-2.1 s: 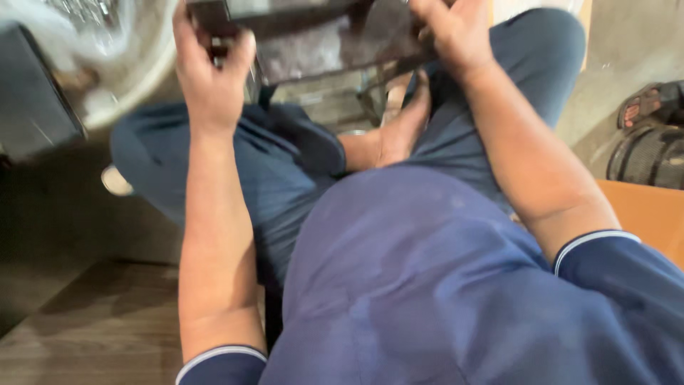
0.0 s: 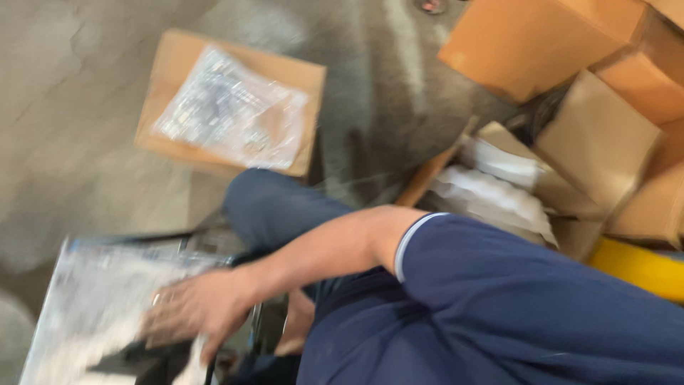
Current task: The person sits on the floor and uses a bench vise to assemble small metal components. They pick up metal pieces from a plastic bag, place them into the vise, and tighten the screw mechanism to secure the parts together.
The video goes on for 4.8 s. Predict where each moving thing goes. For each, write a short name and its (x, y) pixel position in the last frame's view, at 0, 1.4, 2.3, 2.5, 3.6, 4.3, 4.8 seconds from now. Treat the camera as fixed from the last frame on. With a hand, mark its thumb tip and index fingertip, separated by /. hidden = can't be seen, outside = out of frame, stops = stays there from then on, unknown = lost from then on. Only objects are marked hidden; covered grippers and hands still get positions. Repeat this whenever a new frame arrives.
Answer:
small metal pin: hidden (166, 322) (94, 378) (87, 380) (94, 382) stops
small bent metal pin: hidden hidden hidden hidden (167, 314) (168, 337) (177, 338)
right hand: (209, 365)/(150, 339) (175, 317)/(172, 311) (96, 369)/(89, 367) (92, 372)/(83, 372) (165, 307)/(159, 304) (166, 330)/(159, 328) (182, 331)/(179, 325)

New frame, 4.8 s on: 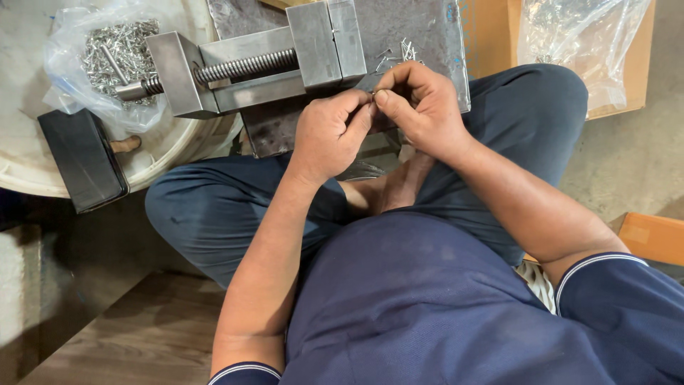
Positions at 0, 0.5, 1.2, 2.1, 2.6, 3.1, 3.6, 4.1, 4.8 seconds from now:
small bent metal pin: (372, 94) (373, 94) (373, 118) (369, 115) (336, 90) (334, 88) (342, 87) (364, 121) (342, 161)
left hand: (374, 108)/(372, 105) (375, 105)/(371, 103) (372, 126)/(364, 133) (366, 121)/(359, 128) (336, 102)/(346, 109) (334, 98)/(346, 105) (337, 97)/(347, 103) (353, 130)/(365, 137) (332, 164)/(343, 169)
right hand: (380, 96)/(381, 89) (387, 97)/(380, 80) (380, 119)/(381, 110) (375, 116)/(381, 108) (364, 118)/(364, 100) (365, 125)/(361, 105) (369, 122)/(363, 106) (376, 126)/(369, 116) (349, 171)/(348, 163)

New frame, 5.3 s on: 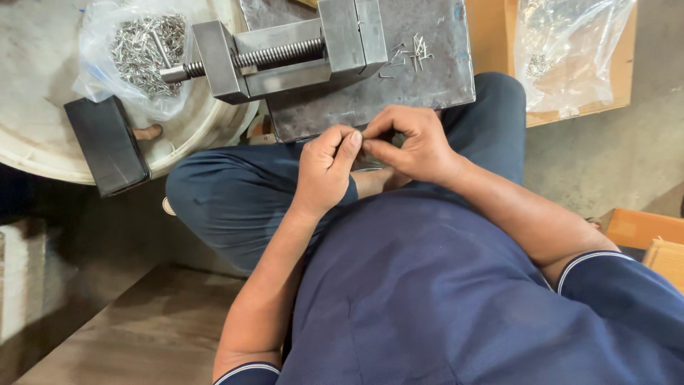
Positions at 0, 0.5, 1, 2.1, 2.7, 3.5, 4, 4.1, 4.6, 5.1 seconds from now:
small bent metal pin: (361, 134) (368, 83) (368, 76) (364, 76) (365, 76) (363, 77) (363, 75) (363, 75) (361, 74) (357, 96)
left hand: (358, 134)/(362, 140) (356, 89)/(362, 92) (364, 79)/(367, 77) (360, 78)/(362, 84) (362, 79)/(361, 81) (358, 86)/(358, 92) (260, 101)/(257, 98) (232, 87)/(220, 82) (246, 55)/(215, 38) (351, 115)/(354, 103)
right hand: (368, 143)/(368, 135) (377, 90)/(380, 89) (372, 90)/(376, 90) (361, 84)/(366, 90) (367, 82)/(376, 85) (366, 84)/(367, 90) (364, 83)/(366, 92) (365, 82)/(366, 92) (362, 84)/(365, 93) (363, 107)/(361, 112)

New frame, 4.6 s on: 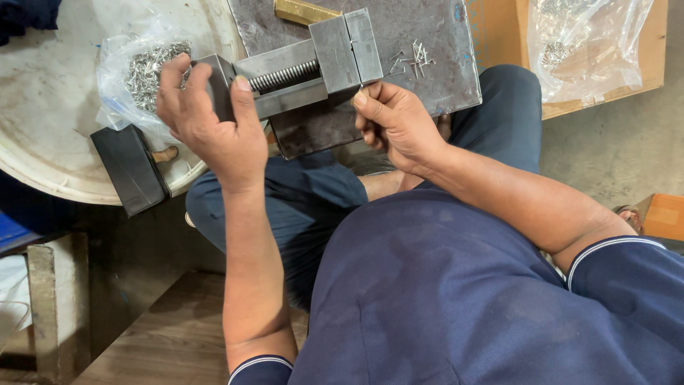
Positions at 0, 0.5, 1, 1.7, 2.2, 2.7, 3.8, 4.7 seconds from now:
small bent metal pin: (360, 88) (357, 111) (356, 126) (362, 141) (366, 140) (362, 132) (367, 94) (365, 90)
left hand: (245, 82)/(214, 69) (349, 134)/(352, 120) (361, 138)/(357, 129) (359, 146)/(362, 154) (357, 142)/(363, 145) (356, 134)/(361, 139) (368, 130)/(363, 94) (375, 139)/(363, 93)
right hand: (361, 98)/(365, 106) (363, 122)/(362, 126) (360, 137)/(366, 136) (369, 144)/(363, 134) (370, 145)/(373, 136) (367, 140)/(370, 131) (368, 106)/(373, 101) (368, 103)/(374, 99)

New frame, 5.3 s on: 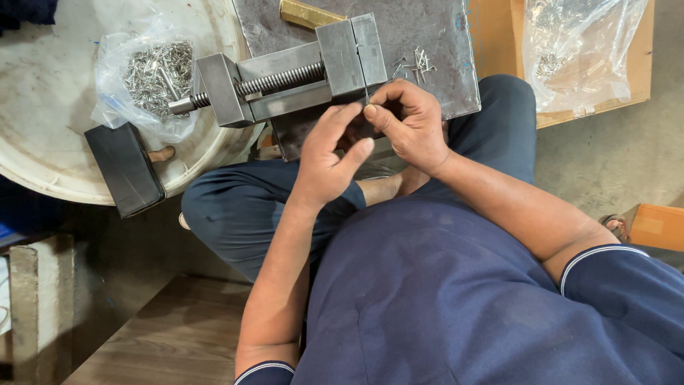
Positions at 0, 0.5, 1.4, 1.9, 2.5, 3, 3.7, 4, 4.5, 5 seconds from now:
vise screw with sliding handle: (182, 106) (181, 104) (180, 104) (186, 100) (191, 102) (193, 102) (196, 103) (195, 105) (190, 107) (188, 109)
left hand: (368, 144)/(360, 108) (191, 102)/(161, 80) (158, 77)/(181, 88) (161, 78)/(183, 91) (171, 95)/(191, 101) (176, 96)/(193, 107) (178, 96)/(194, 112) (183, 98)/(184, 98) (186, 107)/(175, 99) (194, 116)/(179, 102)

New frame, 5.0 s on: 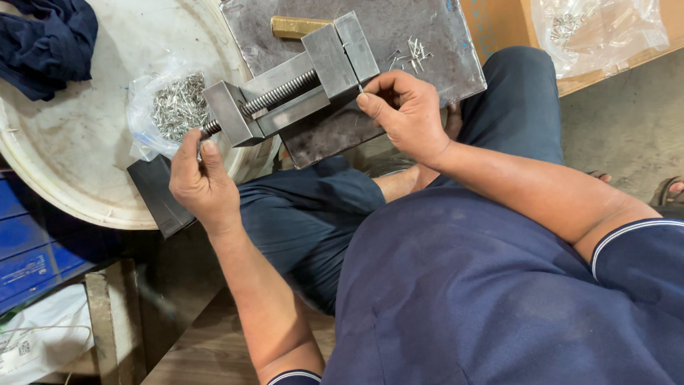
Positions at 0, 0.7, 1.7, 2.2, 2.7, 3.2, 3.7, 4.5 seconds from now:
small bent metal pin: (361, 89) (360, 87) (345, 114) (345, 114) (345, 114) (345, 114) (339, 107) hidden
left hand: (210, 139)/(196, 128) (188, 115)/(208, 130) (184, 128)/(208, 122) (194, 134)/(186, 115) (226, 161)/(226, 152) (286, 159)/(277, 156) (294, 162)/(288, 161) (183, 296)/(205, 275)
right hand: (362, 99)/(367, 95) (361, 95)/(368, 92) (360, 101)/(366, 96) (363, 133)/(358, 116) (359, 129)/(351, 102) (357, 123)/(348, 105) (351, 118)/(350, 106) (393, 133)/(390, 128)

